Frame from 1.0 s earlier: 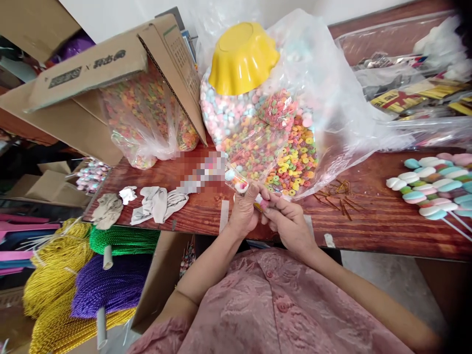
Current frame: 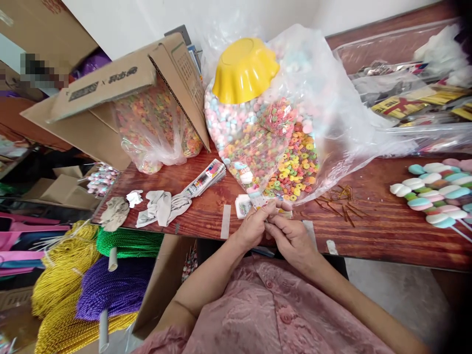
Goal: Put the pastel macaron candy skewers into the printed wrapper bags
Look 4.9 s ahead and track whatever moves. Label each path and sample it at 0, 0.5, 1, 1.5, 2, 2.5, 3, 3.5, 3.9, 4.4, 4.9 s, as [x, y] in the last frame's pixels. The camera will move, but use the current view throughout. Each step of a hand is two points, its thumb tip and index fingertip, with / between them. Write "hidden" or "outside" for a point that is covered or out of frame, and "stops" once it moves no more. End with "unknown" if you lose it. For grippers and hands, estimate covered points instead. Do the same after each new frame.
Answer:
pastel macaron candy skewer: [249, 187] [288, 210] [282, 220] [288, 224] [270, 211] [278, 201] [286, 204] [287, 203] [288, 199] [288, 198] [315, 217]
printed clear wrapper bag: [247, 183] [290, 208] [284, 220] [288, 224] [272, 210] [279, 200] [287, 203] [289, 202] [290, 197] [289, 197] [316, 217]
gold twist tie: hidden hidden hidden hidden hidden hidden [344, 211] [332, 207] [273, 212] [271, 213] [280, 218]
left hand: [276, 204]/[283, 216] [292, 257]/[273, 262] [277, 237]/[276, 234] [273, 235]/[265, 247] [255, 221]/[251, 231] [266, 219]/[261, 229] [271, 222]/[268, 233] [272, 219]/[267, 231] [276, 219]/[274, 230] [269, 215]/[263, 228] [284, 229]/[274, 241]
right hand: [271, 225]/[268, 233] [283, 229]/[276, 235] unknown

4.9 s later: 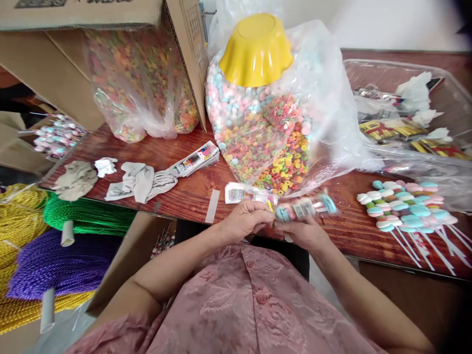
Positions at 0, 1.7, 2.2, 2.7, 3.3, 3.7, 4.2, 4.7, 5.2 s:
pastel macaron candy skewer: [304, 209] [221, 195] hidden hidden hidden hidden hidden hidden hidden
printed clear wrapper bag: [305, 209] [221, 194] hidden hidden hidden hidden hidden hidden hidden
pastel macaron candy skewer: hidden hidden hidden hidden [371, 209] [383, 226] [380, 222] [351, 218] [289, 209]
printed clear wrapper bag: hidden hidden hidden [269, 195] [269, 195] [269, 195] [267, 195] [261, 193] [260, 191]
left hand: [274, 217]/[262, 227] [248, 211]/[259, 193] unknown
right hand: [271, 218]/[276, 225] [235, 218]/[236, 217] [182, 238]/[188, 242] [374, 214]/[368, 215] [390, 231]/[386, 234] [432, 250]/[423, 248] [417, 213]/[412, 226] [372, 238]/[367, 229] [325, 229]/[314, 222]

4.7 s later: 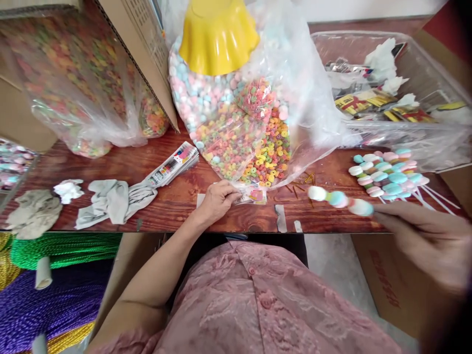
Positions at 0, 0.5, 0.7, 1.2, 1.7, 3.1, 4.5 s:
pastel macaron candy skewer: [339, 200] [279, 201] [280, 204] [281, 205] [283, 198] [261, 207] [254, 216]
printed clear wrapper bag: [246, 194] [244, 192] [243, 192] [247, 196] [247, 197] [246, 202] [256, 224]
left hand: [239, 195]/[240, 199] [241, 194]/[240, 198] [241, 194]/[240, 198] [242, 198]/[242, 203] [235, 198]/[241, 204] [249, 203]/[248, 202] [251, 220]/[247, 215]
right hand: [361, 217]/[355, 208] [316, 215]/[305, 210] [320, 219]/[306, 212] [312, 209]/[304, 208] [312, 194]/[304, 196] [294, 219]/[280, 214] [287, 219]/[281, 224]

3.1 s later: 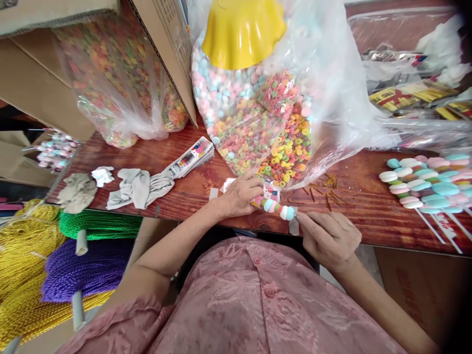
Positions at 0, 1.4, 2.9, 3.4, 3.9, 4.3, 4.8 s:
pastel macaron candy skewer: [273, 206] [265, 215] [252, 215] [255, 216] [250, 211] stops
printed clear wrapper bag: [257, 200] [259, 213] [250, 214] [253, 216] [248, 211] [249, 211] [256, 206]
left hand: [261, 201]/[260, 200] [261, 218]/[258, 212] [257, 222]/[255, 212] [259, 226]/[256, 217] [249, 219]/[251, 210] [250, 214]/[249, 210] [263, 215]/[260, 213]
right hand: [308, 222]/[293, 215] [300, 221]/[293, 226] [267, 215]/[261, 213] [287, 215]/[283, 218] unknown

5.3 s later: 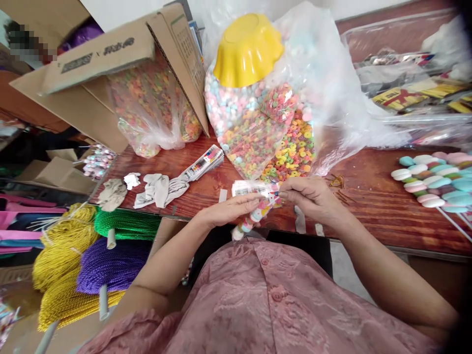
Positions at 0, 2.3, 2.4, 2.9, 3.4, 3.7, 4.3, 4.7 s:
pastel macaron candy skewer: [251, 218] hidden hidden hidden [254, 213] [267, 222] [255, 224] [260, 230]
printed clear wrapper bag: [255, 213] hidden hidden hidden [257, 209] [268, 220] [257, 221] [261, 227]
gold twist tie: hidden hidden hidden hidden hidden [301, 211] [259, 205] [266, 206]
left hand: [261, 205]/[266, 217] [266, 232]/[271, 235] [268, 227]/[270, 234] [286, 229]/[283, 237] [266, 201]/[264, 203] [277, 214]/[278, 218] [266, 211]/[264, 219] [271, 214]/[270, 225]
right hand: [280, 192]/[282, 199] [275, 226]/[275, 228] [278, 220]/[270, 218] [291, 225]/[292, 237] [303, 202]/[299, 203] [306, 214]/[297, 213] [272, 217]/[265, 202] [274, 219]/[274, 223]

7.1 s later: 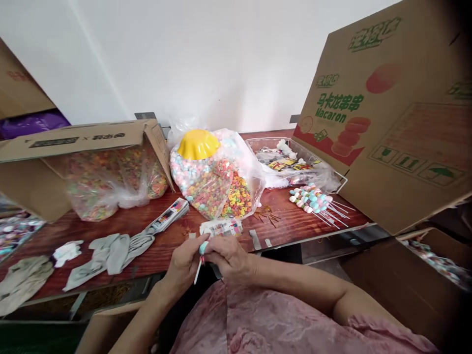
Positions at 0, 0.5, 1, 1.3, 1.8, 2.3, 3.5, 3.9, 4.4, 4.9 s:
pastel macaron candy skewer: [206, 248] outside hidden hidden hidden hidden hidden hidden hidden hidden
printed clear wrapper bag: [207, 248] outside hidden hidden hidden hidden hidden hidden hidden hidden
pastel macaron candy skewer: hidden hidden hidden hidden [309, 201] [265, 212] [248, 230] [243, 232] [236, 231] [236, 233]
printed clear wrapper bag: [221, 228] [221, 228] [221, 228] [224, 225] [225, 226] [225, 226] [224, 227] [226, 230] [228, 233] [230, 236]
left hand: [206, 251]/[212, 240] [151, 323]/[159, 313] [218, 234]/[224, 236] [220, 229]/[221, 234] [221, 226]/[221, 233] [216, 232]/[217, 238] [221, 236]/[213, 235] [221, 237]/[215, 237] [219, 237]/[216, 240] [224, 239]/[225, 233]
right hand: [205, 259]/[208, 263] [214, 274]/[211, 279] [314, 210]/[312, 213] [323, 202]/[325, 204] [320, 203]/[319, 205] [283, 219]/[283, 218] [273, 230]/[271, 232] [274, 234]/[265, 235] [262, 231]/[256, 232] [263, 231]/[257, 234]

